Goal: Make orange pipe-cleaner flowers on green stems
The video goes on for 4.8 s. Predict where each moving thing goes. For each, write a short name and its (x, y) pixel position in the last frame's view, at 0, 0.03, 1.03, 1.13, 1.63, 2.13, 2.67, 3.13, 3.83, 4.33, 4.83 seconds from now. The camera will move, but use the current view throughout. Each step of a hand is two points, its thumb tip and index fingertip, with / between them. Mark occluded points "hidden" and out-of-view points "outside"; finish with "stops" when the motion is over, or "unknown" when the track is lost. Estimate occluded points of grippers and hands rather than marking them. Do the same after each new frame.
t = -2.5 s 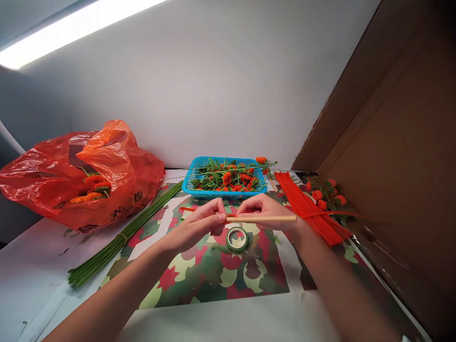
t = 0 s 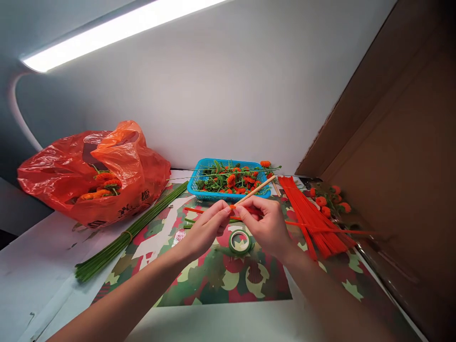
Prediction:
wooden stick: (251, 194) (251, 194) (271, 233) (272, 239) (237, 226) (235, 220) (234, 210) (247, 198) (256, 240) (237, 225) (233, 211)
orange pipe cleaner: (299, 225) (299, 225) (313, 235) (314, 235) (299, 222) (293, 211) (292, 218) (284, 220) (304, 234) (291, 221) (286, 218)
left hand: (232, 207)/(224, 220) (232, 207)/(224, 221) (237, 221)/(229, 236) (237, 223)/(227, 239) (236, 225)/(226, 242) (238, 217)/(225, 232) (230, 204)/(221, 221) (228, 199)/(220, 218) (233, 223)/(216, 235) (231, 216)/(217, 230) (227, 205)/(217, 222)
right hand: (238, 207)/(235, 216) (238, 208)/(235, 216) (237, 239)/(245, 245) (236, 235)/(242, 244) (235, 225)/(235, 233) (238, 215)/(241, 225) (238, 211)/(238, 221) (231, 214)/(225, 215) (235, 228)/(235, 233) (234, 217)/(233, 225) (235, 210)/(233, 216)

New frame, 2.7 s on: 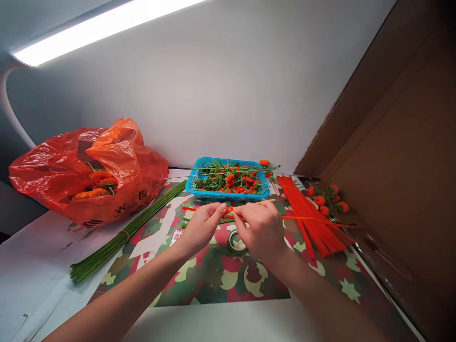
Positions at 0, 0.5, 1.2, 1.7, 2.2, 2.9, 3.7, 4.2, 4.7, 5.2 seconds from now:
wooden stick: (233, 209) (246, 197) (255, 239) (236, 224) (231, 210) (245, 188) (234, 220) (236, 206) (256, 205) (256, 239)
orange pipe cleaner: (291, 218) (283, 220) (303, 234) (290, 221) (285, 217) (283, 233) (229, 219) (229, 207) (230, 208) (234, 230)
left hand: (229, 203)/(220, 220) (227, 199)/(219, 218) (232, 223)/(214, 235) (230, 216)/(216, 229) (225, 204)/(216, 222) (217, 191)/(211, 210) (228, 215)/(210, 228) (225, 200)/(216, 219) (227, 200)/(210, 220) (234, 224)/(211, 232)
right hand: (237, 210)/(236, 221) (230, 213)/(224, 214) (234, 228)/(233, 232) (233, 217)/(231, 224) (234, 209)/(231, 215) (231, 208)/(240, 226) (237, 215)/(249, 229) (233, 214)/(241, 229) (234, 214)/(247, 229) (233, 224)/(252, 232)

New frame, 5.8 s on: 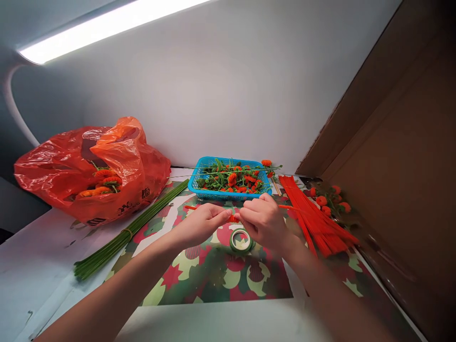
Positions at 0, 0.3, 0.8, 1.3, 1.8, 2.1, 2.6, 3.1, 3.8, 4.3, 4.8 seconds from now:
wooden stick: (239, 219) (237, 215) (249, 197) (262, 235) (244, 224) (241, 218) (241, 214) (247, 194) (256, 226) (244, 221) (242, 215)
orange pipe cleaner: (234, 219) (232, 215) (232, 202) (237, 226) (236, 222) (233, 217) (233, 214) (231, 199) (237, 221) (235, 218) (234, 214)
left hand: (233, 211)/(216, 224) (233, 209)/(216, 222) (228, 195)/(220, 215) (234, 218)/(212, 231) (233, 216)/(216, 230) (231, 210)/(213, 223) (230, 209)/(216, 225) (223, 196)/(214, 216) (232, 215)/(212, 228) (229, 214)/(209, 224) (230, 208)/(213, 220)
right hand: (241, 213)/(249, 226) (240, 211)/(250, 224) (239, 208)/(242, 222) (241, 231)/(246, 240) (242, 218)/(238, 226) (238, 213)/(234, 219) (241, 208)/(240, 218) (241, 204)/(237, 206) (241, 225)/(243, 227) (238, 214)/(241, 222) (240, 208)/(245, 216)

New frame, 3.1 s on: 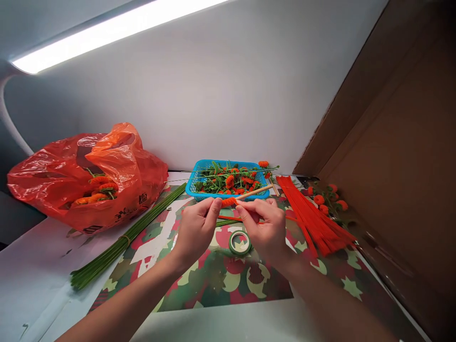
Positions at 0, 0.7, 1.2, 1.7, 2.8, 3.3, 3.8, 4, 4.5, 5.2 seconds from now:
wooden stick: (244, 196) (254, 228) (242, 223) (240, 217) (244, 198) (245, 195) (257, 227) (254, 239) (237, 219) (240, 198)
orange pipe cleaner: (229, 201) (235, 224) (233, 221) (232, 216) (229, 202) (230, 203) (234, 223) (234, 231) (227, 219) (228, 200)
left hand: (220, 199)/(212, 220) (230, 217)/(210, 231) (227, 216)/(207, 227) (228, 210)/(211, 224) (221, 201)/(212, 222) (223, 197)/(214, 221) (227, 214)/(207, 231) (229, 222)/(205, 236) (222, 212)/(202, 227) (218, 197)/(211, 217)
right hand: (239, 206)/(234, 208) (239, 227)/(241, 229) (236, 217)/(239, 224) (238, 210)/(243, 218) (240, 204)/(239, 211) (243, 207)/(236, 210) (239, 226)/(244, 234) (240, 232)/(243, 239) (236, 212)/(238, 219) (242, 205)/(241, 213)

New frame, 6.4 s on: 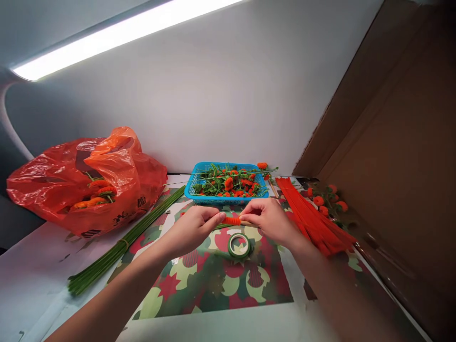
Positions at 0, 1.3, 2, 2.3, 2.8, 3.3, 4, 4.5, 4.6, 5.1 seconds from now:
wooden stick: (244, 222) (244, 195) (247, 230) (243, 226) (240, 216) (238, 207) (245, 216) (240, 223) (239, 221) (239, 205)
orange pipe cleaner: (232, 220) (226, 201) (234, 227) (231, 224) (231, 216) (230, 207) (230, 215) (231, 222) (231, 220) (230, 207)
left hand: (228, 213)/(210, 228) (212, 198)/(205, 221) (224, 216)/(203, 230) (223, 214)/(201, 227) (223, 210)/(207, 227) (220, 206)/(209, 225) (218, 204)/(200, 221) (222, 217)/(204, 232) (222, 215)/(205, 231) (217, 208)/(207, 229)
right hand: (240, 215)/(241, 221) (238, 208)/(238, 213) (241, 228)/(244, 232) (239, 221)/(240, 225) (245, 210)/(245, 220) (242, 209)/(239, 215) (240, 219)/(242, 222) (240, 217)/(241, 227) (241, 214)/(241, 223) (244, 203)/(242, 211)

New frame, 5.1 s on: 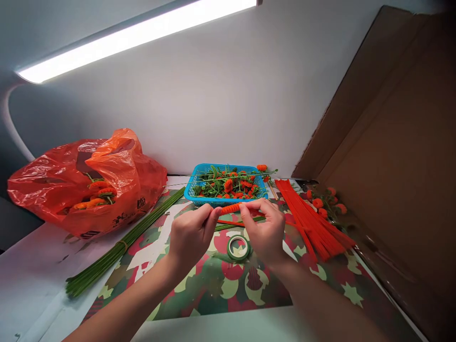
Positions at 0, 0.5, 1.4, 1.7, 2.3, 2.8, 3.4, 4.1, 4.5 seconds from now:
wooden stick: (238, 207) (240, 207) (243, 204) (243, 204) (244, 230) (241, 235) (242, 233) (239, 199) (240, 201)
orange pipe cleaner: (229, 209) (231, 210) (230, 209) (229, 206) (231, 227) (230, 231) (232, 232) (226, 203) (227, 205)
left hand: (217, 210)/(206, 231) (218, 216)/(211, 232) (213, 213)/(204, 236) (210, 203)/(197, 226) (223, 215)/(201, 229) (221, 219)/(201, 235) (223, 221)/(203, 236) (217, 199)/(203, 217) (216, 199)/(202, 217)
right hand: (244, 205)/(241, 213) (242, 204)/(246, 215) (242, 206)/(237, 211) (245, 209)/(239, 214) (240, 225)/(236, 232) (240, 231)/(234, 238) (241, 226)/(250, 236) (243, 209)/(234, 204) (243, 208)/(241, 209)

